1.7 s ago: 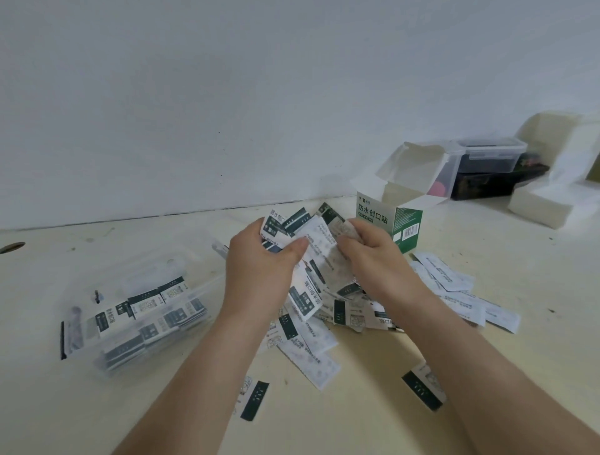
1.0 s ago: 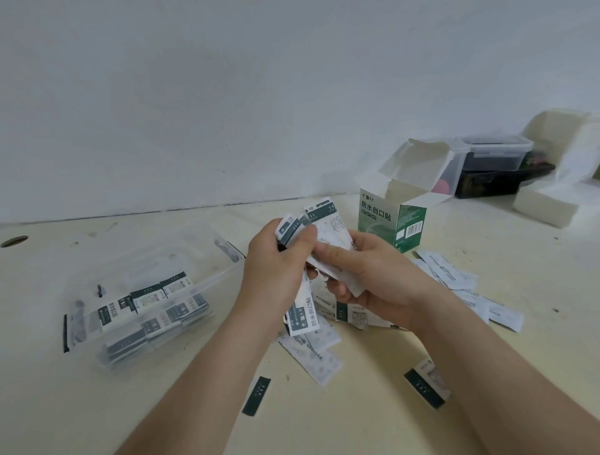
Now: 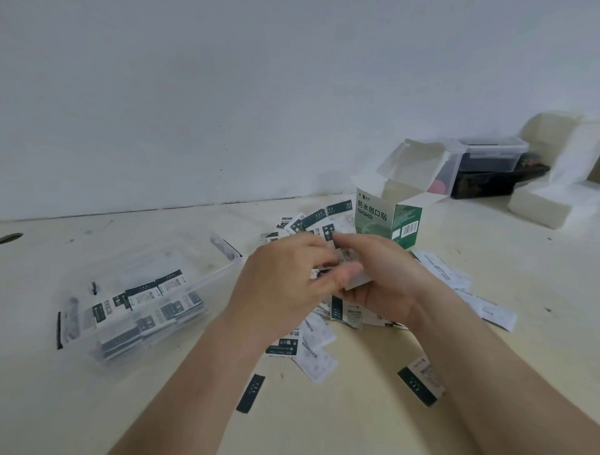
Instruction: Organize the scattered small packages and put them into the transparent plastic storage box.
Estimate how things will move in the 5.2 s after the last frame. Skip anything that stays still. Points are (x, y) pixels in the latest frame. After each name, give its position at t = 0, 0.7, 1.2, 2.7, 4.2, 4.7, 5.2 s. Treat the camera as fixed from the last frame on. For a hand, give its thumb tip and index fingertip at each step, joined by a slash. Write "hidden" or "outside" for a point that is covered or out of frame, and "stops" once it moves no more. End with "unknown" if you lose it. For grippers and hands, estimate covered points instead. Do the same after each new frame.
stack of bandage packets: (330, 235) (317, 243) (307, 257) (320, 249) (333, 255) stops
left hand: (357, 259)/(344, 271) (299, 227)/(313, 195) (298, 208)/(297, 211) (291, 250)/(315, 187) (363, 309)/(362, 214) (367, 296)/(346, 223) (342, 263)/(343, 221)
right hand: (325, 236)/(316, 248) (299, 242)/(292, 248) (301, 285)/(305, 284) (324, 225)/(298, 258) (312, 254)/(301, 260) (313, 240)/(298, 254) (319, 242)/(323, 261)

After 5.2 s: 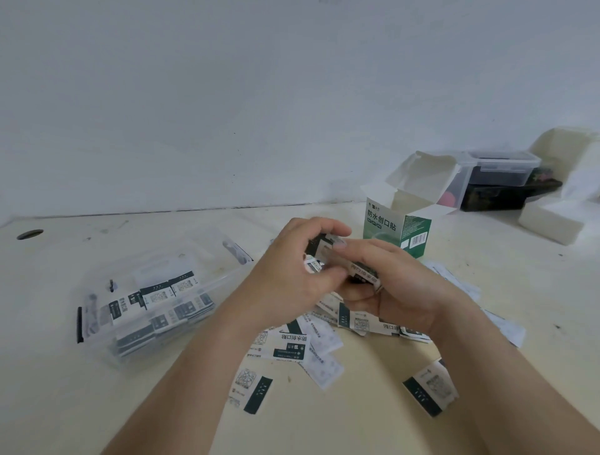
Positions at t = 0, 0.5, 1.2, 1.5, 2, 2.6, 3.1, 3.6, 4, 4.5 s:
stack of bandage packets: (341, 259) (332, 255) (319, 257) (319, 264) (327, 252) (197, 259) (207, 284) (210, 289) (217, 286) (203, 285)
left hand: (351, 271)/(353, 229) (317, 246)/(334, 234) (320, 228)/(319, 222) (313, 220)/(317, 221) (348, 290)/(346, 215) (153, 297)/(194, 294) (153, 299)/(197, 297) (154, 304)/(199, 299) (151, 300)/(197, 300) (150, 300)/(190, 293)
right hand: (330, 250)/(333, 268) (317, 262)/(336, 245) (312, 262)/(326, 265) (310, 267)/(321, 266) (318, 231)/(302, 228) (191, 265)/(193, 251) (202, 280)/(201, 271) (199, 280)/(203, 278) (223, 261)/(226, 270) (220, 293)/(216, 285)

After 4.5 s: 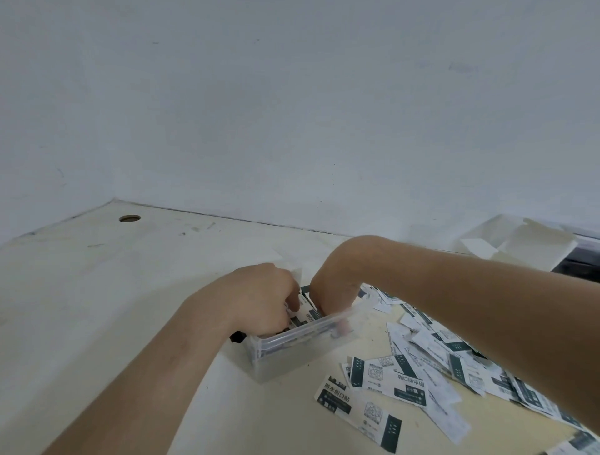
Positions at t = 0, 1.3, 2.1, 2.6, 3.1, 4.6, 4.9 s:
stack of bandage packets: (305, 305) (318, 296) stops
stack of bandage packets: hidden (460, 341) (492, 342) (480, 339) (499, 340) (523, 348) (515, 351)
left hand: (275, 312)/(299, 310) (386, 386)/(425, 372) (453, 353)/(423, 332) (449, 336)/(430, 302) (470, 361)/(467, 318) (538, 409)/(523, 331) (500, 387)/(522, 293)
right hand: (333, 318)/(339, 312) (464, 371)/(426, 308) (474, 319)/(483, 317) (482, 317)/(479, 311) (500, 317)/(491, 304) (468, 317)/(472, 308) (463, 340)/(486, 342)

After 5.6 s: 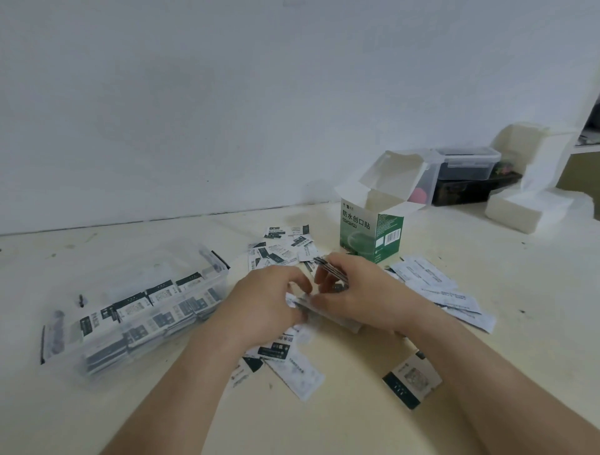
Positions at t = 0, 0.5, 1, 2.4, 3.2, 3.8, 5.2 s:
stack of bandage packets: (332, 272) (342, 262) (335, 271) (320, 274) (314, 272) (317, 263) (315, 265)
white bandage packet: (324, 312) (293, 265) (322, 275) hidden hidden hidden hidden
green and white bandage packet: (273, 347) (273, 347) hidden (279, 344) (277, 257) (314, 261) hidden
left hand: (311, 310)/(314, 285) (294, 246)/(295, 220) (336, 273)/(336, 228) (282, 360)/(293, 294) (292, 225)/(284, 218) (324, 227)/(315, 234) (297, 234)/(287, 229)
right hand: (303, 295)/(314, 283) (323, 264)/(325, 260) (315, 243)/(309, 258) (316, 290)/(312, 303) (298, 248)/(276, 274) (301, 253)/(278, 276) (312, 230)/(291, 260)

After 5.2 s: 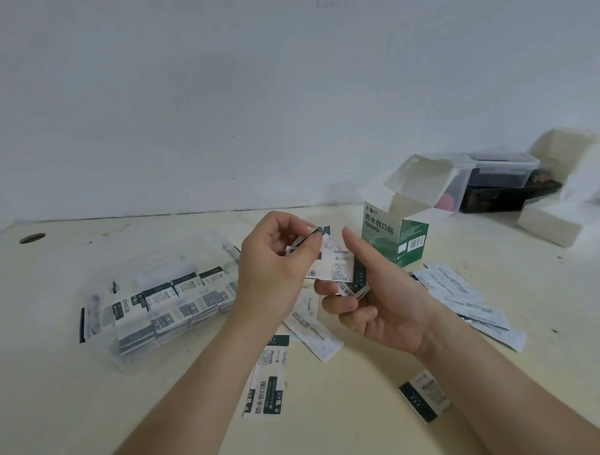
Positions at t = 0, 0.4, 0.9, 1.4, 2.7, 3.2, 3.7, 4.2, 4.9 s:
stack of bandage packets: (337, 267) (328, 267) (297, 247) (214, 243) (199, 284) (203, 286) (201, 282) (225, 286) (218, 277)
left hand: (320, 236)/(311, 231) (323, 234)/(322, 246) (301, 210)/(300, 221) (200, 203)/(214, 226) (164, 295)/(198, 298) (167, 293)/(198, 298) (172, 284)/(199, 286) (239, 294)/(231, 283) (228, 276)/(205, 274)
right hand: (336, 232)/(313, 261) (333, 257)/(316, 264) (298, 219)/(301, 236) (198, 261)/(211, 248) (194, 274)/(200, 270) (202, 279)/(204, 271) (208, 276)/(208, 270) (246, 235)/(252, 246) (271, 250)/(280, 257)

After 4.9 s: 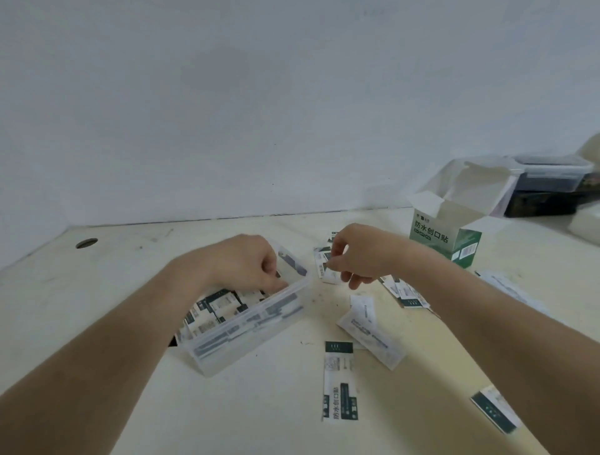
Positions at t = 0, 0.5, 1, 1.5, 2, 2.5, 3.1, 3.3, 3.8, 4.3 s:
small bunch of bandage packets: hidden (406, 271) (409, 285) (388, 287) (394, 271) (409, 269) (407, 260) (410, 258) (397, 265) (407, 263)
green and white cardboard box: (445, 239) (445, 239) (456, 238) (460, 241) stops
white bandage packet: (371, 339) (375, 337) (378, 335) (381, 333) (384, 341) (388, 310) (365, 249) (405, 284) hidden hidden
white bandage packet: (363, 309) (363, 309) (363, 309) (363, 309) (363, 309) (363, 309) (363, 309) (363, 309) (377, 360) (376, 269)
left hand: (288, 285)/(266, 283) (388, 344)/(371, 313) (372, 338)/(375, 290) (375, 334)/(376, 298) (377, 339)/(380, 299) (391, 317)/(392, 311) (368, 248)/(381, 239) (413, 289)/(417, 276) (397, 343)/(390, 322) (404, 298)/(410, 248)
right hand: (328, 260)/(335, 266) (376, 352)/(344, 293) (411, 296)/(412, 268) (373, 288)/(389, 273) (399, 279)/(397, 281) (401, 258)/(393, 275) (401, 250)/(383, 259) (394, 247)/(382, 260) (397, 270)/(394, 282) (395, 254)/(386, 262)

